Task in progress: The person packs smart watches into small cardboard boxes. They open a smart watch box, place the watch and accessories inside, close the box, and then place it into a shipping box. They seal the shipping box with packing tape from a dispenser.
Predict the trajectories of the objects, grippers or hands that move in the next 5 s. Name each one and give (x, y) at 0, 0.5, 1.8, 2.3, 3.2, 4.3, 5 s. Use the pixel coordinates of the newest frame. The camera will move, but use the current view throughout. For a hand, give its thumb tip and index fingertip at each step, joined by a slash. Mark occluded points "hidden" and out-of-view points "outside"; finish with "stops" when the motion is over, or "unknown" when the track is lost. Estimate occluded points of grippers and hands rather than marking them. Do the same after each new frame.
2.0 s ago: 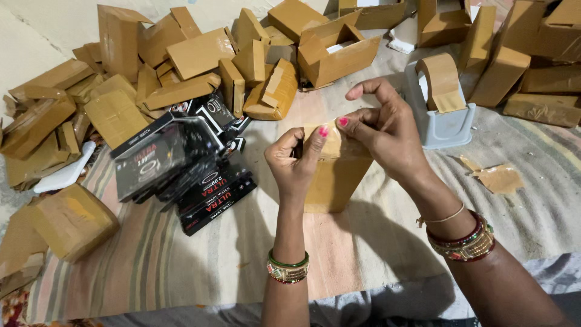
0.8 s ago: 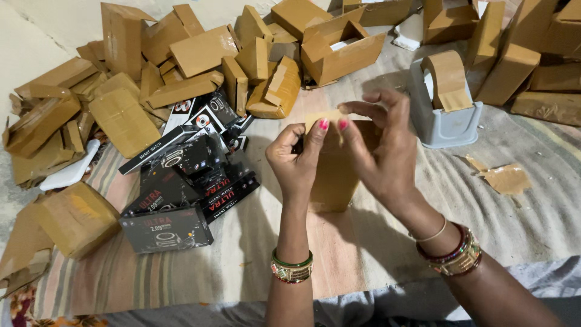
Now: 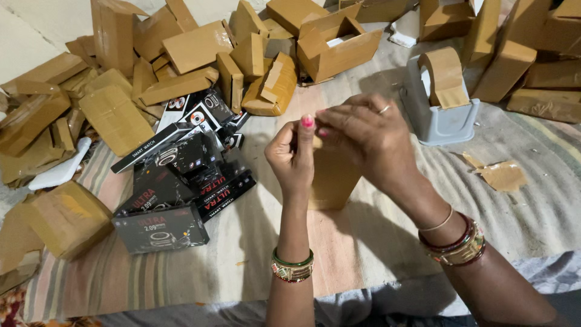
small brown cardboard shipping box: (334, 170) (340, 169) (337, 155) (329, 166) (329, 166) (337, 170) (325, 190)
strip of brown packing tape: hidden hidden hidden hidden (461, 106) (392, 132) (351, 142)
left hand: (309, 120)/(317, 134) (320, 123)/(321, 127) (346, 98)/(342, 110) (433, 123)/(447, 67) (451, 115)/(472, 61) (361, 126)/(361, 123) (346, 152)/(338, 140)
right hand: (323, 134)/(323, 115) (343, 124)/(348, 100) (423, 103)/(425, 90) (449, 86)/(463, 97) (460, 112)/(462, 122) (400, 139)/(414, 143) (355, 150)/(373, 139)

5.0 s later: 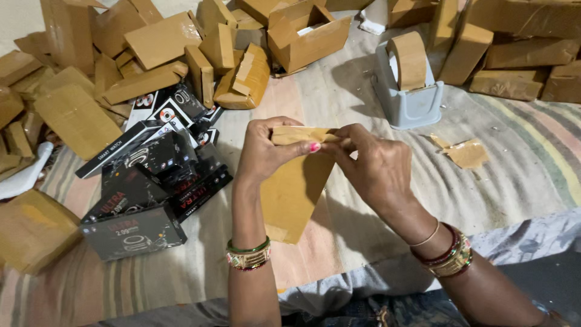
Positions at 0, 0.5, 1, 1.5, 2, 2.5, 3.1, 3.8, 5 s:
small brown cardboard shipping box: (296, 184) (293, 189) (296, 191) (296, 191) (291, 189) (282, 188) (281, 193) stops
strip of brown packing tape: (318, 136) (319, 149) (313, 154) (309, 156) (308, 145) (294, 143) (292, 151) (285, 153) (285, 155)
left hand: (315, 146)/(307, 134) (304, 147)/(299, 142) (305, 139)/(306, 143) (297, 132)/(303, 146) (304, 157)/(296, 148) (284, 146)/(278, 141) (285, 156)/(280, 149) (287, 157)/(282, 150) (251, 145)/(264, 145)
right hand: (321, 143)/(338, 132) (314, 163)/(318, 129) (331, 126)/(326, 154) (319, 138)/(319, 156) (318, 158)/(323, 122) (332, 157)/(337, 153) (317, 145)/(315, 141) (301, 143)/(305, 142) (312, 142)/(295, 140)

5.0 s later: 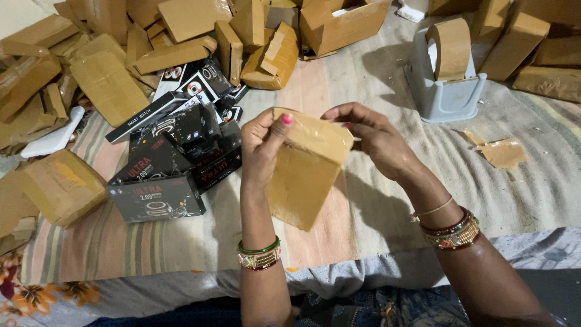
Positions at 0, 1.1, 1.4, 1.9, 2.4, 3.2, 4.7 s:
small brown cardboard shipping box: (307, 171) (331, 143) (335, 147) (337, 148) (341, 144) (339, 152) (341, 161)
left hand: (288, 118)/(298, 121) (313, 114)/(308, 91) (306, 119)/(293, 96) (307, 135)/(291, 137) (328, 133)/(312, 124) (312, 137)/(282, 131) (331, 139)/(327, 128)
right hand: (346, 124)/(328, 120) (336, 104)/(337, 80) (346, 90)/(331, 91) (342, 115)/(327, 101) (341, 109)/(333, 83) (339, 124)/(331, 107) (346, 136)/(349, 131)

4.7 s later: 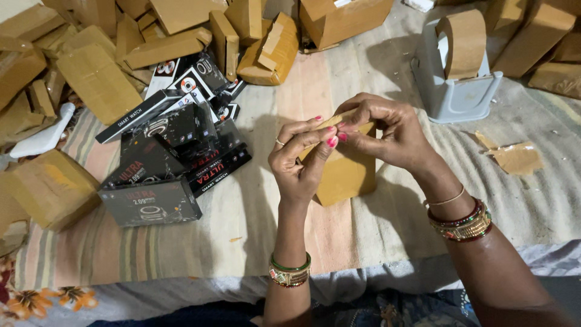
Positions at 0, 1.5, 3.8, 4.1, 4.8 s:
small brown cardboard shipping box: (343, 163) (364, 143) hidden hidden hidden
left hand: (332, 141)/(328, 129) (321, 149)/(302, 137) (317, 127)/(324, 118) (266, 143)/(285, 122) (289, 138)/(295, 122)
right hand: (348, 137)/(351, 131) (342, 155)/(337, 127) unknown

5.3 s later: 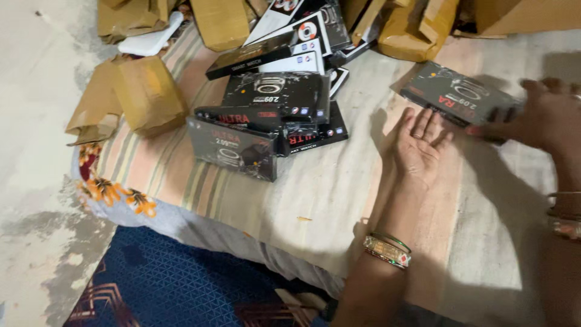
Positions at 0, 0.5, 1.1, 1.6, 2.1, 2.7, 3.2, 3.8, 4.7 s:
black Ultra smart watch box: (461, 98) (478, 83) stops
black Ultra smart watch box (lid): (309, 133) (303, 141) (428, 108) (480, 80) (508, 58) (504, 70) (537, 62) (558, 52) outside
white watch box tray: hidden hidden hidden hidden hidden hidden (497, 72) (474, 80) (474, 103)
black ribbed watch strap: hidden hidden hidden hidden hidden hidden hidden (454, 70) (489, 144)
left hand: (410, 122)/(414, 110) (398, 128)/(414, 111) (436, 131)/(419, 106) (471, 75)/(468, 53) (492, 60)/(478, 32) (484, 71)/(475, 47) (463, 77)/(469, 56) (433, 70)/(464, 71) (507, 102)/(462, 51)
right hand: (466, 123)/(503, 83) (332, 151)/(323, 103) (471, 149)/(489, 105) (490, 118)/(493, 74) (520, 83)/(511, 64) (510, 104)/(513, 70) (534, 84)/(513, 77) (557, 73)/(529, 66) (557, 87)/outside

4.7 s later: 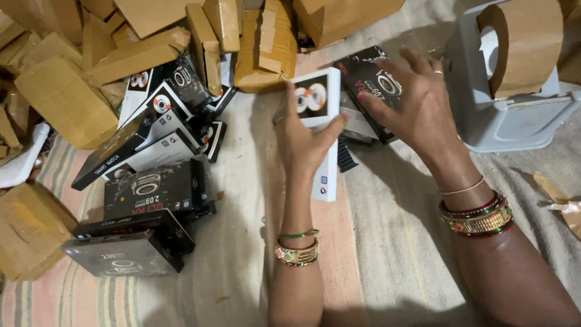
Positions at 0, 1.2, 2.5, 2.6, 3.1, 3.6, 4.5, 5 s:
black Ultra smart watch box (lid): (377, 91) (345, 105) stops
white watch box tray: (318, 127) (312, 123) (270, 128) (276, 128) (309, 122) (294, 123) (257, 127) (270, 125)
black ribbed watch strap: (345, 159) (356, 52) (267, 142) (274, 142) hidden hidden (280, 139) (291, 142)
black watch strap with buckle: hidden hidden (338, 132) (330, 133) (284, 139) (276, 141) (244, 143) (256, 140)
smart watch body: hidden (317, 170) (317, 170) (317, 170) (317, 170) (317, 170) (360, 99) (419, 83)
left hand: (340, 120)/(289, 85) (271, 116)/(276, 99) (203, 136)/(221, 110) (210, 133)/(230, 108) (242, 119)/(267, 103) (225, 130)/(249, 108) (194, 144)/(208, 115) (202, 134)/(221, 108)
right hand: (364, 99)/(381, 61) (373, 83)/(374, 73) (343, 145)/(351, 127) (353, 118)/(359, 105) (300, 147)/(298, 134) (300, 143)/(299, 135) (368, 88)/(352, 89) (444, 48)/(397, 74)

